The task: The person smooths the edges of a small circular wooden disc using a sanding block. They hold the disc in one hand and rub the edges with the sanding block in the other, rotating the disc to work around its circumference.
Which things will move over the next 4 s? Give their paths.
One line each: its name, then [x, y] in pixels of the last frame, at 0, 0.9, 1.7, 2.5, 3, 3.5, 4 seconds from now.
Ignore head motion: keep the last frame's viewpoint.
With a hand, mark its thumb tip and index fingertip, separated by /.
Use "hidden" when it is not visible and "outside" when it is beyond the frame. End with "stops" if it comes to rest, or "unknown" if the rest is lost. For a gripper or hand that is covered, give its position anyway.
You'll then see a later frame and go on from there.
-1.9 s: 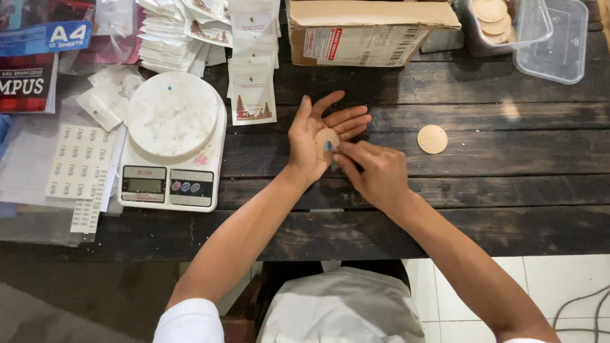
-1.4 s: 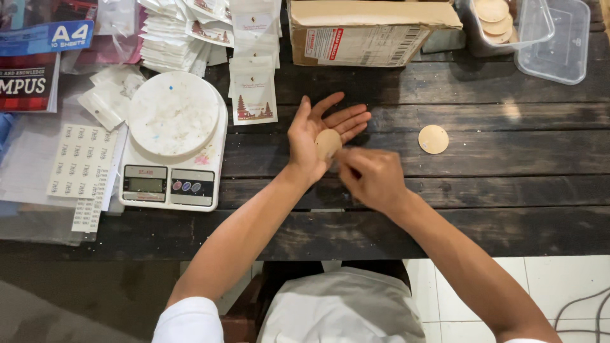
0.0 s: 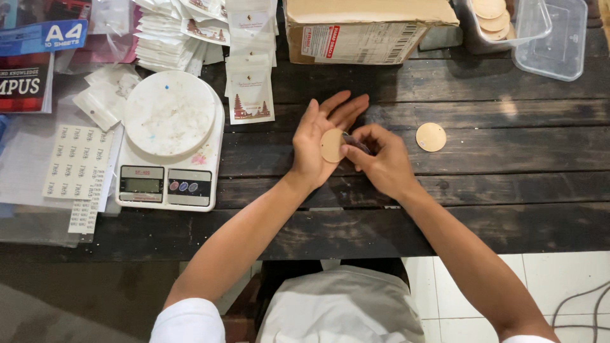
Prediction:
round wooden disc: [334, 146] [368, 130] [359, 126] [360, 126] [356, 124] [349, 122] [348, 121]
dark folded sandpaper: [356, 144] [392, 138] [377, 117] [377, 115] [375, 121] [366, 116] [365, 123]
left hand: [310, 100]/[348, 90] [362, 134]/[376, 107] [362, 129]/[363, 129] [363, 126]/[362, 133] [358, 119]/[353, 132] [356, 124]/[357, 126] [356, 123]/[353, 125]
right hand: [344, 147]/[350, 141] [385, 116]/[386, 118] [375, 127]/[375, 109] [381, 131]/[383, 104] [373, 131]/[377, 105] [370, 136]/[369, 110] [373, 135]/[368, 110]

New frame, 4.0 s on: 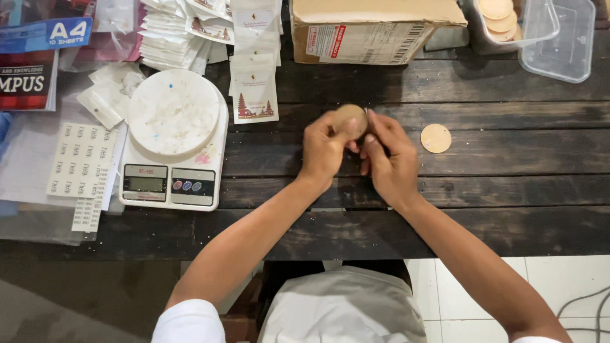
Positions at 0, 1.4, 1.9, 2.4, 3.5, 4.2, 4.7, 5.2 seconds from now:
left hand: [358, 124]/[355, 126] [354, 121]/[351, 128] [357, 121]/[357, 127] [354, 119]/[354, 127] [362, 128]/[345, 114] [354, 117]/[344, 95] [362, 126]/[353, 104] [359, 126]/[345, 112]

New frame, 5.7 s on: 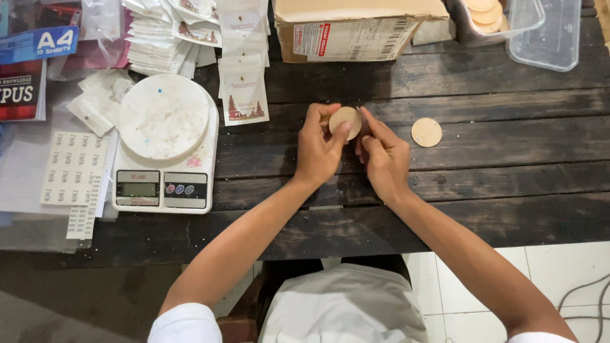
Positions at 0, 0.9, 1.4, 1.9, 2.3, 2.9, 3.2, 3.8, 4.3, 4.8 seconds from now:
left hand: [345, 122]/[335, 107] [349, 120]/[342, 103] [353, 120]/[341, 107] [343, 114]/[332, 104] [342, 112]/[333, 97] [349, 119]/[341, 110] [339, 107]/[323, 97] [340, 109]/[326, 99] [348, 113]/[329, 102] [352, 118]/[353, 118]

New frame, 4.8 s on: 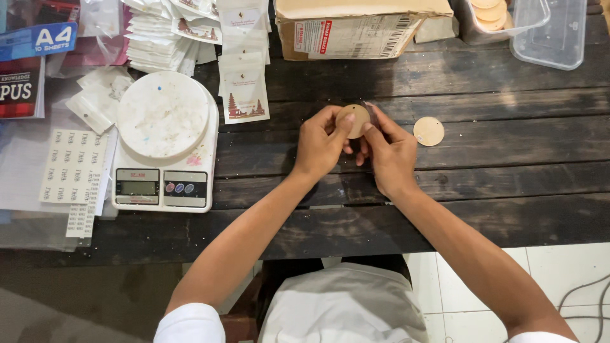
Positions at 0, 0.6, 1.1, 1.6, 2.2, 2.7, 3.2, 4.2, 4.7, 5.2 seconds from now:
round wooden disc: [353, 121] [353, 128] [350, 126] [348, 136] [348, 118] [349, 117] [353, 142] [355, 134] [348, 121] [354, 131]
dark folded sandpaper: [372, 118] [368, 121] [367, 124] [362, 123] [368, 131] [369, 126] [363, 122] [369, 120] [365, 128] [370, 124]
left hand: [352, 116]/[354, 117] [353, 122]/[355, 122] [351, 119]/[352, 117] [352, 128]/[354, 127] [344, 113]/[344, 114] [345, 116]/[346, 118] [354, 140]/[353, 144] [353, 130]/[349, 135] [344, 114]/[342, 121] [353, 127]/[348, 135]
right hand: [367, 127]/[368, 106] [371, 129]/[364, 108] [370, 134]/[363, 109] [368, 137]/[361, 111] [371, 136]/[368, 107] [371, 135]/[369, 109] [368, 135]/[363, 110] [373, 141]/[369, 110] [368, 145]/[363, 111] [373, 139]/[371, 107]

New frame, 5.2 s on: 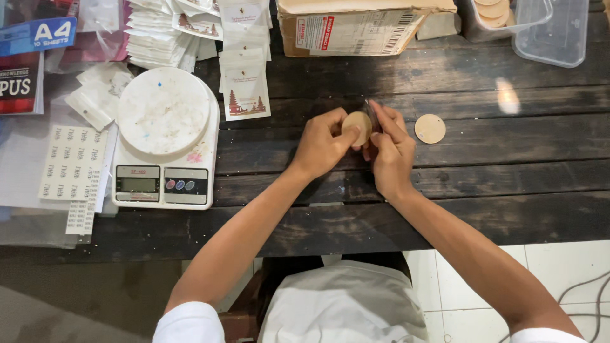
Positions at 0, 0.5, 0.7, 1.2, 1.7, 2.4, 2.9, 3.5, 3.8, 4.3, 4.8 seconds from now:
round wooden disc: [356, 129] [355, 124] [361, 133] [361, 143] [360, 136] [356, 129] [359, 133] [347, 107] [342, 104] stops
dark folded sandpaper: [373, 121] [373, 122] [373, 116] [372, 123] [377, 136] [377, 135] [376, 135] [366, 118] [360, 118] [354, 125] [357, 125]
left hand: [356, 124]/[351, 132] [352, 122]/[353, 129] [360, 134]/[360, 140] [358, 139]/[361, 136] [357, 132]/[359, 125] [354, 127]/[354, 124] [354, 131]/[353, 131] [344, 108]/[341, 104] [338, 103]/[333, 99] stops
right hand: [376, 137]/[374, 104] [375, 139]/[372, 104] [378, 138]/[374, 104] [376, 133]/[368, 105] [381, 131]/[373, 104] [381, 139]/[374, 107] [380, 139]/[373, 103] [372, 122]/[372, 99] [365, 123]/[365, 98] [362, 126]/[355, 110] [363, 125]/[355, 115]

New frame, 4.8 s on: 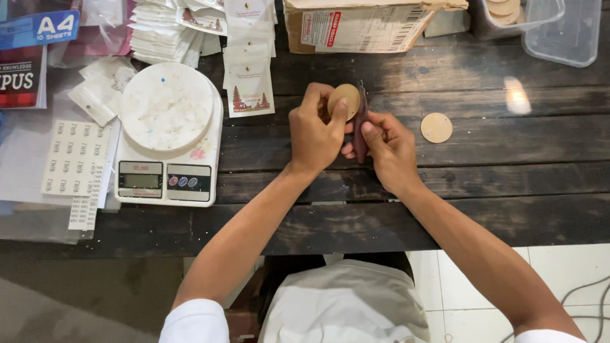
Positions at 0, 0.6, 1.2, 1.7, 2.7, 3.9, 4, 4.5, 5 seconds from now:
round wooden disc: [344, 102] [341, 116] [341, 100] [344, 126] [345, 115] [341, 120] [341, 115] [342, 119] [338, 123]
left hand: [340, 101]/[335, 100] [343, 115]/[342, 115] [337, 102]/[340, 99] [342, 125]/[342, 124] [342, 111]/[345, 108] [339, 116]/[340, 120] [340, 118]/[341, 120] [341, 120]/[340, 126] [338, 126]/[337, 129]

